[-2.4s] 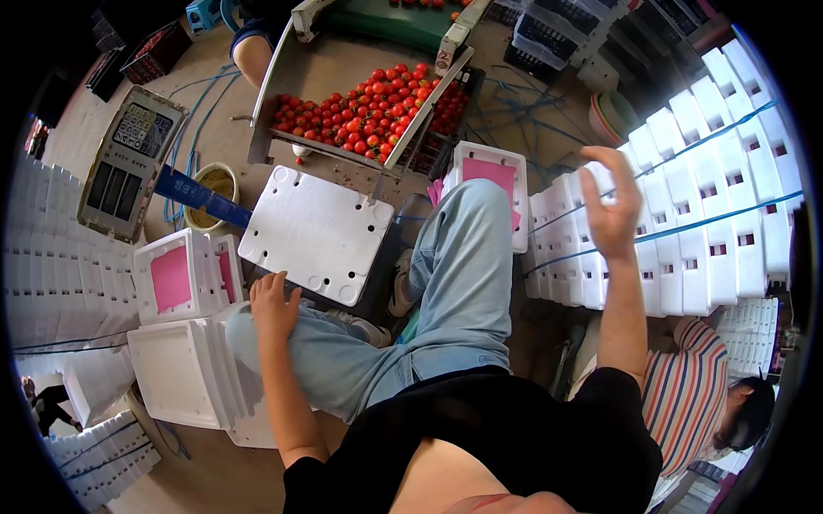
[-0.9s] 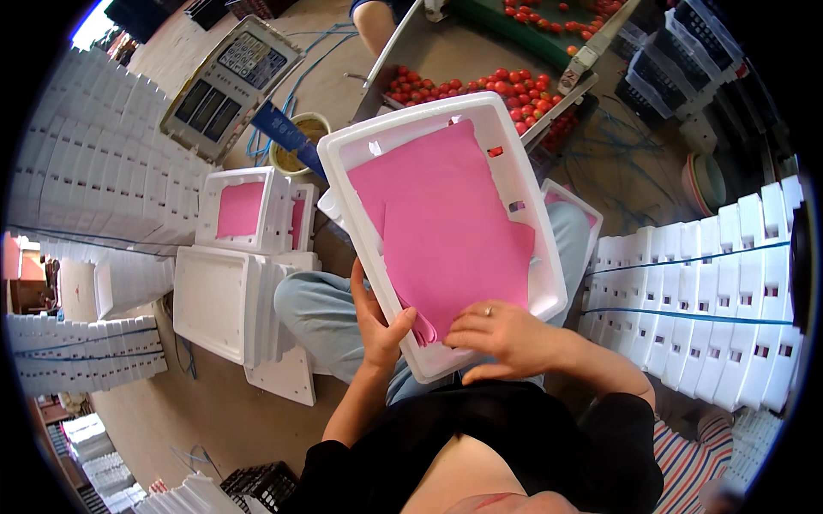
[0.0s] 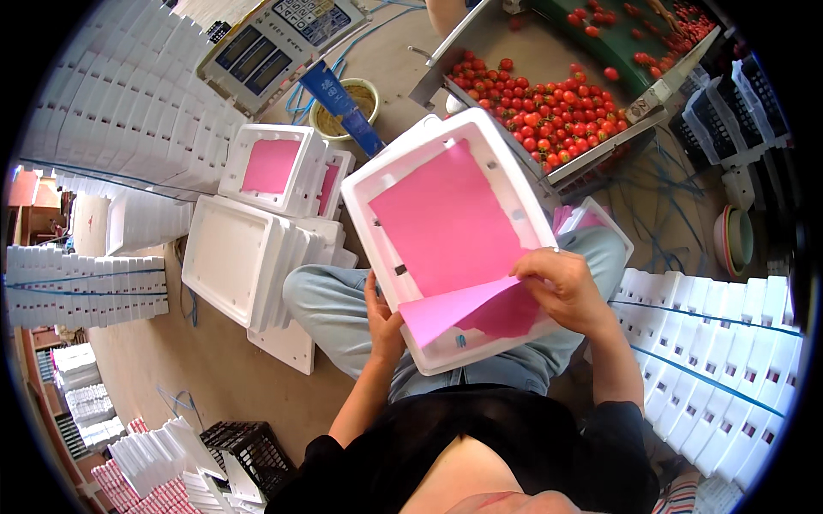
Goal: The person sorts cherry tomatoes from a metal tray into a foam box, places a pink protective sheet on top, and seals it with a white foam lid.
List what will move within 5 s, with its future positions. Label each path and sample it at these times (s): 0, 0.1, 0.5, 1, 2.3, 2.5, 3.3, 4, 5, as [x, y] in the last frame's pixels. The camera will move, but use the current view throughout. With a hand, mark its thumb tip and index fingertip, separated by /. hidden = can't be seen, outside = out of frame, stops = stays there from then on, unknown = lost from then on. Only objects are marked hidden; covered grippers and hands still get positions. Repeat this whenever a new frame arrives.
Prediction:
white foam box with pink liner: [450, 239] [470, 237] [407, 241] [424, 191] [443, 191] stops
loose pink sheets: [476, 306] [492, 297] [551, 188] [617, 236] [564, 169] stops
metal tray gate with lever: [499, 136] [499, 136] [499, 136] [499, 136] [477, 140] [467, 138] [481, 148] [473, 152] [467, 155]
left hand: [408, 305]/[379, 269] [419, 302]/[387, 263] [383, 302]/[355, 279] [396, 232]/[369, 224] [411, 117]/[403, 94] [410, 130]/[398, 106] [415, 127]/[402, 104] stops
right hand: [526, 281]/[521, 273] [539, 276]/[535, 268] [606, 219]/[617, 218] [619, 267]/[616, 263] [482, 262]/[472, 246] [521, 187]/[512, 158] [480, 193]/[476, 155] [596, 152]/[590, 116] [529, 176]/[539, 131]

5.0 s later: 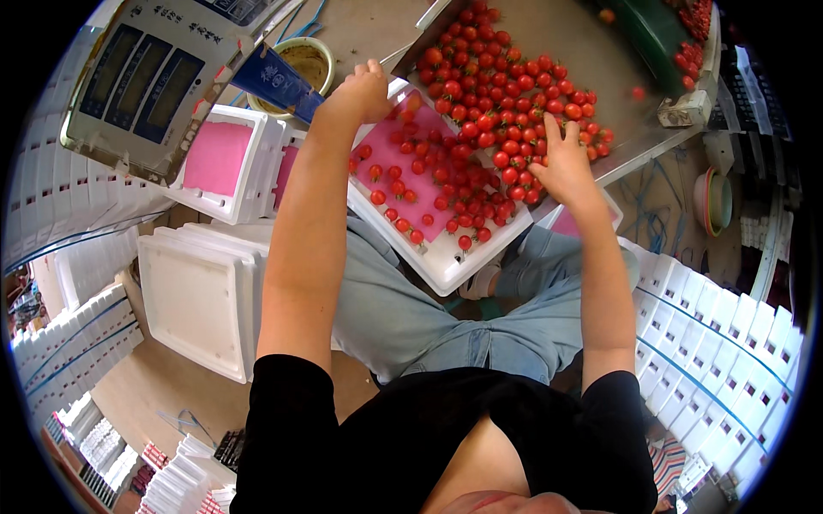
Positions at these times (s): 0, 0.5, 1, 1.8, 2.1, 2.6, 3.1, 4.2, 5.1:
metal tray gate with lever: [463, 141] [470, 147] [470, 143] [477, 128] [454, 102] [476, 114] [487, 125] [509, 123] [509, 123]
left hand: [390, 103]/[371, 69] [388, 102]/[371, 70] [387, 105]/[368, 73] [392, 104]/[370, 66] [395, 105]/[368, 60] [382, 104]/[374, 63] [379, 99]/[378, 62] [387, 83]/[393, 67] [403, 160]/[399, 146]
right hand: [537, 166]/[550, 114] [550, 151]/[557, 108] [496, 110]/[505, 86] [424, 101]/[430, 82] [454, 99]/[460, 78] [445, 158]/[439, 131] [462, 183]/[467, 152] [438, 228]/[436, 197] [452, 274]/[451, 250]

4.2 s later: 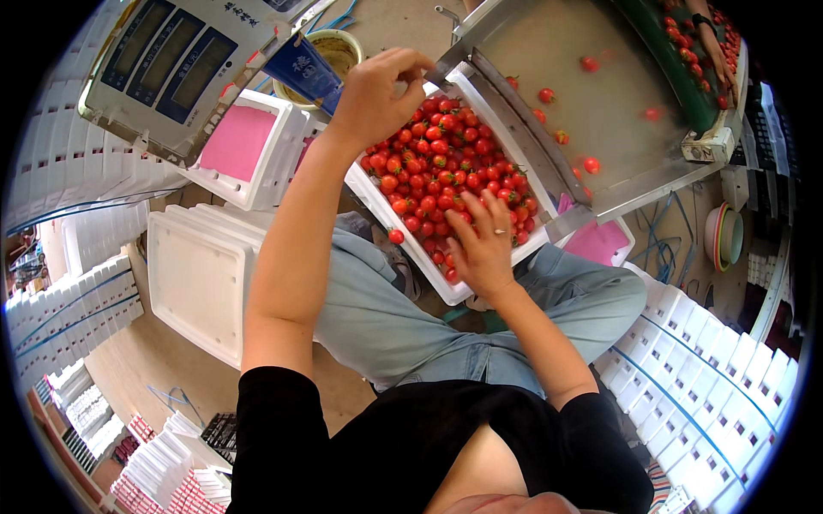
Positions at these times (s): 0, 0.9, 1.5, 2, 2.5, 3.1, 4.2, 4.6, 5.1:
handful of cherry tomatoes: hidden hidden [559, 131] [563, 129] [565, 130] [605, 118] hidden hidden hidden
left hand: [421, 87]/[428, 71] [427, 165]/[424, 151] [454, 230]/[471, 215] [536, 81]/[522, 54] [576, 100]/[552, 80] [618, 112]/[596, 95] [373, 214]/[373, 202] [441, 207]/[436, 191] [410, 164]/[407, 158]
right hand: [455, 237]/[456, 206] [463, 284]/[464, 260] [517, 279]/[514, 266] [594, 192]/[593, 140] [567, 155]/[570, 112] [595, 131]/[602, 102] [585, 306]/[582, 296] [592, 295]/[592, 290] [593, 293]/[593, 289]

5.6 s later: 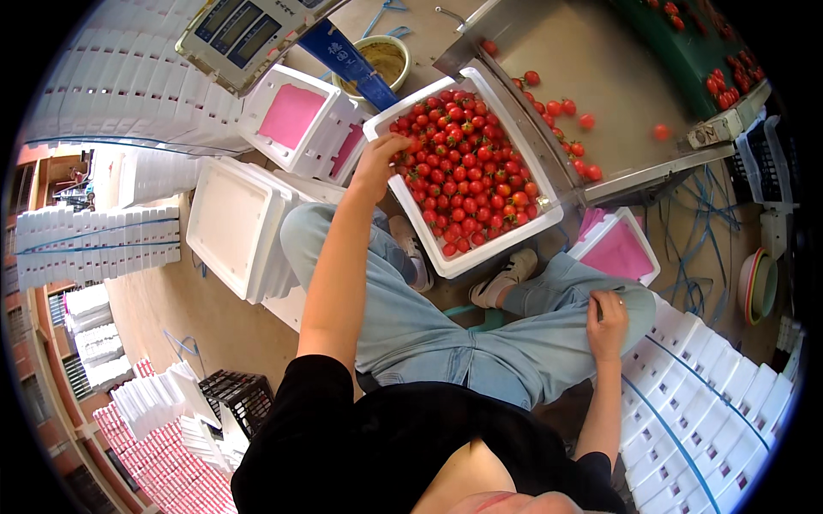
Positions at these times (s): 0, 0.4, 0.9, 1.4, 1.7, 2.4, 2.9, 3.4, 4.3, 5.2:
stack of pink-lined foam boxes: [296, 118] [296, 118] [296, 118] [296, 118] [296, 118] [296, 118] [292, 116] [289, 98] [332, 87] [332, 87]
stack of white foam lids: [233, 226] [233, 226] [233, 226] [233, 226] [233, 226] [233, 226] [233, 226] [233, 226] [233, 226] [240, 121]
left hand: [413, 143]/[416, 148] [537, 299]/[546, 284] [451, 122]/[455, 113] [470, 220]/[473, 205] [484, 157]/[486, 143] [470, 200]/[453, 165] [288, 155]/[276, 142] [319, 145]/[323, 139] [486, 206]/[489, 201] [283, 181]/[255, 167]
right hand: [592, 301]/[593, 296] [554, 275]/[531, 264] [695, 217]/[680, 199] [668, 268]/[667, 260] [653, 289]/[654, 283] [646, 279]/[648, 275] [648, 283]/[649, 281] [648, 283]/[650, 281] [640, 278]/[641, 275] [507, 280]/[503, 276]

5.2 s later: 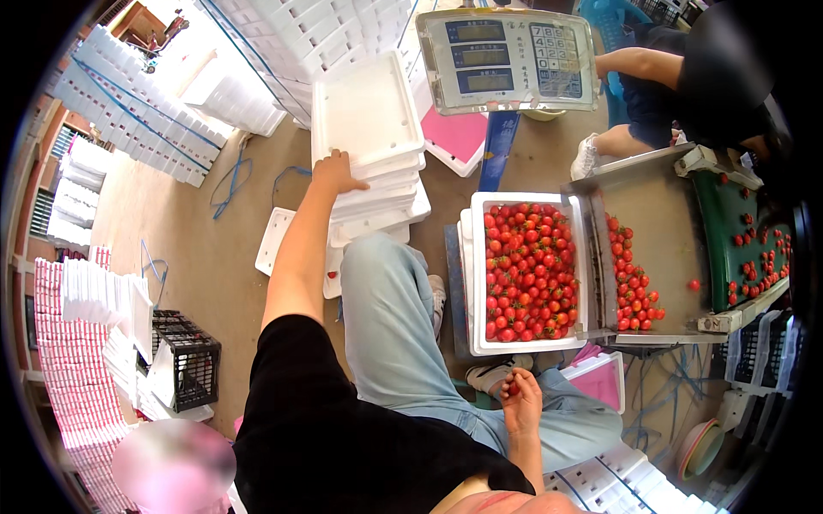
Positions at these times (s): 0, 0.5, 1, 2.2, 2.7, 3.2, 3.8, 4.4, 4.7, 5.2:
stack of white foam lids: [366, 113] [344, 139] [352, 140] [350, 143] [360, 134] [374, 145] stops
handful of cherry tomatoes: hidden hidden hidden hidden hidden hidden [624, 276] [632, 295] [647, 283] [634, 288]
left hand: [358, 189]/[337, 160] [341, 229]/[324, 196] [343, 228]/[329, 195] [330, 203]/[319, 191] [324, 264]/[318, 261] [330, 237]/[329, 224] [602, 240]/[614, 216] [622, 283]/[641, 256] [639, 285]/[643, 265] [627, 270]/[629, 264]
right hand: [517, 374]/[514, 370] [511, 361]/[507, 356] [515, 377]/[513, 371] [502, 329]/[501, 309] [360, 207]/[359, 177] [608, 277]/[624, 253] [631, 325]/[648, 285] [632, 300]/[640, 273] [636, 289]/[644, 266] [622, 286]/[633, 261]

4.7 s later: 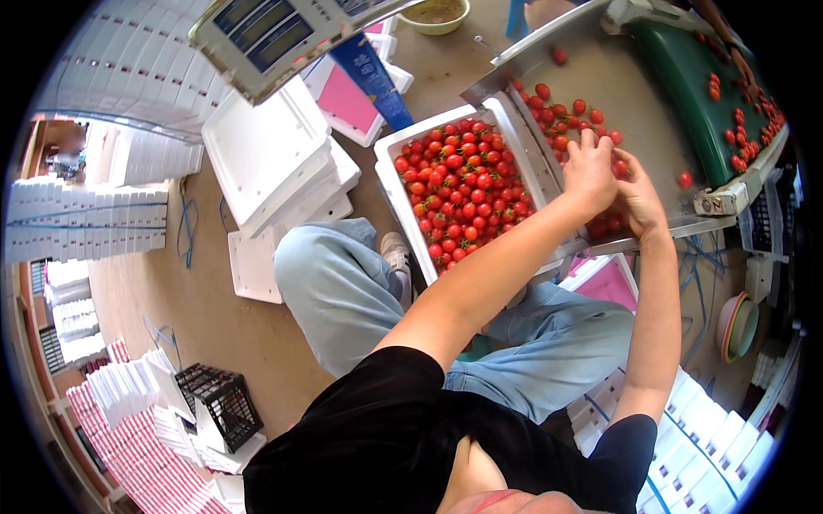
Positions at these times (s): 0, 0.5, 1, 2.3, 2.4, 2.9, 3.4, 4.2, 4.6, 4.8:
handful of cherry tomatoes: [617, 170] [593, 185] [466, 251] hidden hidden hidden hidden hidden hidden hidden
left hand: [608, 174]/[606, 149] [576, 166]/[577, 158] [434, 218]/[433, 208] [513, 302]/[521, 285] [510, 312]/[519, 297] [488, 310]/[495, 298] [490, 190]/[505, 178] [542, 315]/[560, 294] [482, 250]/[489, 229] [464, 213]/[466, 185]
right hand: [606, 180]/[608, 149] [578, 187]/[582, 153] [497, 252]/[495, 226] [573, 218]/[574, 199] [510, 228]/[507, 213] [559, 228]/[571, 213] [620, 303]/[630, 289] [642, 289]/[634, 281] [654, 265]/[657, 256] [623, 296]/[632, 291]

